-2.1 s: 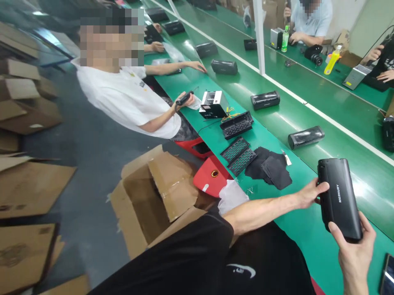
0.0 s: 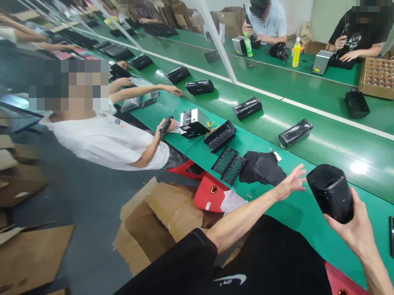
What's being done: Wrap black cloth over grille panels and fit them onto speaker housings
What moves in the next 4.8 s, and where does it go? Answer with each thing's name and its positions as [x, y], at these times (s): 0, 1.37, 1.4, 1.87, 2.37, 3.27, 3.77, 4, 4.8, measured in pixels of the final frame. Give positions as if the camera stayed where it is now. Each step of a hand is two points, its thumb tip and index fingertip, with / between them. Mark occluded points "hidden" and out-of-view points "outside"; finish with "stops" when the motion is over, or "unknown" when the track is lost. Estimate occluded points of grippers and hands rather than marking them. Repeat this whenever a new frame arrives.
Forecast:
black curved grille panel: [318, 195] [317, 217] [317, 216] [317, 213] [320, 209] hidden hidden hidden hidden
black speaker housing: [331, 193] [322, 209] [322, 209] [315, 217] [318, 212] hidden hidden hidden hidden
black curved grille panel: [234, 170] [234, 170] [234, 170] [234, 170] [234, 170] [234, 170] [234, 170] [235, 169] [321, 194]
left hand: [311, 192]/[313, 167] [307, 190]/[307, 176] [308, 190]/[307, 178] [307, 187]/[302, 185] [306, 195]/[303, 180] [263, 181]/[264, 184] [242, 177]/[238, 177] [241, 180]/[242, 180] [263, 167]/[263, 168]
right hand: [322, 210]/[345, 187] [338, 218]/[343, 207] [339, 217]/[342, 207] [337, 215]/[335, 213] [336, 219]/[336, 214] unknown

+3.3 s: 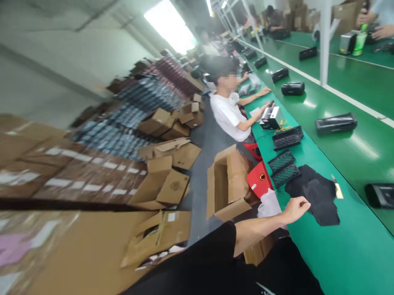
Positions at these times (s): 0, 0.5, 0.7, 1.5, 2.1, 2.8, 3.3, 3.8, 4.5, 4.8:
black curved grille panel: [285, 175] [285, 175] [286, 174] [386, 288] stops
black cloth piece: [322, 202] [322, 202] [322, 202] [322, 202] [324, 199] [350, 229] outside [362, 280] [362, 275] [370, 283]
left hand: [307, 205]/[306, 208] [288, 183]/[285, 181] [286, 187]/[287, 187] [313, 188]/[313, 189] [315, 193]/[315, 183] [318, 194]/[321, 182] [313, 190]/[321, 179] [329, 201]/[335, 190] [335, 215]/[339, 212] [351, 230]/[351, 224]

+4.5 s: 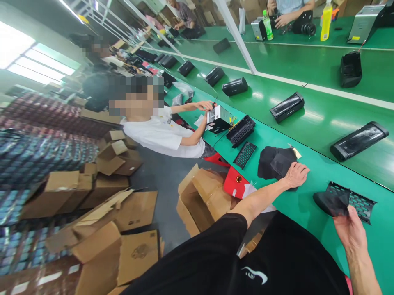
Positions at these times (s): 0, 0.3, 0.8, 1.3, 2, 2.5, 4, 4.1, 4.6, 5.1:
black curved grille panel: [353, 202] [353, 202] [353, 202] [350, 201] [351, 204] [353, 219] [351, 221] [350, 221] [348, 217] [349, 215]
black cloth piece: [331, 202] [336, 203] [340, 211] [348, 203] [349, 206] [349, 220] [349, 221] [348, 221] [346, 218] [347, 216]
left hand: [306, 174]/[308, 169] [317, 176]/[317, 173] [338, 208]/[339, 206] [338, 194]/[337, 192] [338, 187]/[331, 182] [337, 195]/[329, 190] [332, 198]/[328, 191] [331, 197]/[328, 191] [330, 194]/[327, 188] [330, 191]/[328, 185]
right hand: [348, 206]/[345, 206] [352, 207]/[348, 204] [357, 213]/[351, 205] [353, 200]/[373, 198] [374, 210]/[378, 212] [379, 231]/[386, 230] [379, 234]/[385, 232] [379, 234]/[385, 232] [376, 232]/[383, 230] [375, 232]/[384, 227]

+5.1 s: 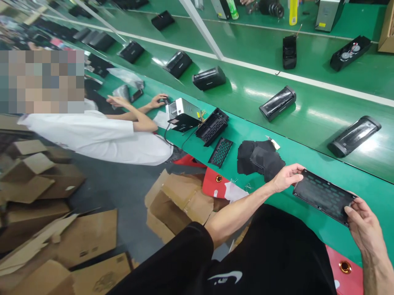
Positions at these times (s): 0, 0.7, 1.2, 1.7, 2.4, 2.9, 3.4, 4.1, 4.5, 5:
black curved grille panel: [324, 197] [323, 194] [320, 192] [302, 170] [296, 147] [304, 162] [314, 183] [325, 180] [326, 194] [331, 184]
black speaker housing: [355, 136] [355, 136] [355, 136] [355, 136] [340, 134] [321, 167] [317, 178] [337, 182] [336, 193] [347, 181]
black cloth piece: [323, 197] [323, 195] [319, 192] [302, 171] [296, 147] hidden hidden hidden hidden hidden
left hand: [307, 178]/[305, 173] [306, 176]/[304, 171] [302, 157]/[306, 174] [295, 164]/[301, 165] [285, 137]/[309, 144] unknown

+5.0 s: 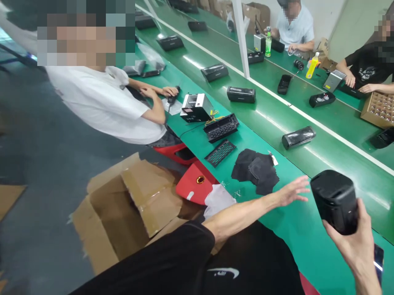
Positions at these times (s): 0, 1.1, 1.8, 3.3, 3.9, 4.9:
black curved grille panel: [320, 205] [316, 225] [310, 223] hidden hidden [366, 187]
black speaker housing: [335, 201] [326, 215] [309, 224] hidden hidden [365, 189]
black curved grille panel: [220, 152] [220, 152] [220, 152] [220, 152] [220, 152] [303, 209]
black cloth piece: [263, 173] [263, 173] [263, 173] [263, 173] [263, 173] [323, 225]
left hand: [309, 188]/[313, 174] [303, 203]/[308, 179] [304, 197]/[300, 190] [258, 177]/[258, 178] [235, 168]/[233, 164] [298, 211]/[302, 207]
right hand: [324, 219]/[351, 197] [333, 239]/[353, 220] [328, 233]/[328, 228] [286, 192]/[288, 193] [268, 199]/[270, 201] [336, 233]/[331, 231]

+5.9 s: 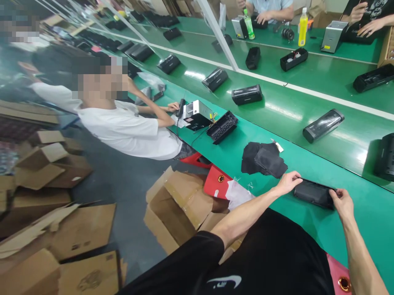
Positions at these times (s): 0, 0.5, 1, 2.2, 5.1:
black curved grille panel: [314, 193] [321, 203] [321, 207] [319, 198] [308, 165]
black speaker housing: [323, 125] [323, 125] [323, 125] [323, 125] [339, 172]
black cloth piece: [314, 194] [319, 205] [320, 208] [319, 199] [310, 166]
left hand: [302, 181]/[301, 179] [308, 183]/[304, 180] [305, 186]/[303, 181] [304, 182]/[303, 176] [297, 150]/[321, 161]
right hand: [330, 187]/[335, 193] [342, 209]/[348, 209] [344, 212]/[350, 212] [338, 217]/[339, 211] [348, 184]/[366, 161]

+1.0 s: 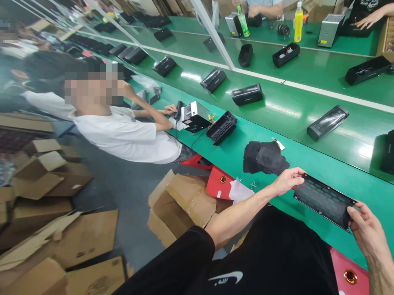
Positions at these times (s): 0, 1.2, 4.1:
black curved grille panel: [324, 202] [323, 193] [309, 161]
black speaker housing: [328, 123] [328, 123] [343, 166]
black cloth piece: [323, 202] [322, 194] [312, 162]
left hand: [308, 182]/[306, 177] [307, 178]/[306, 172] [298, 146]/[323, 157]
right hand: [347, 205]/[353, 206] [342, 211]/[343, 205] [351, 177]/[367, 154]

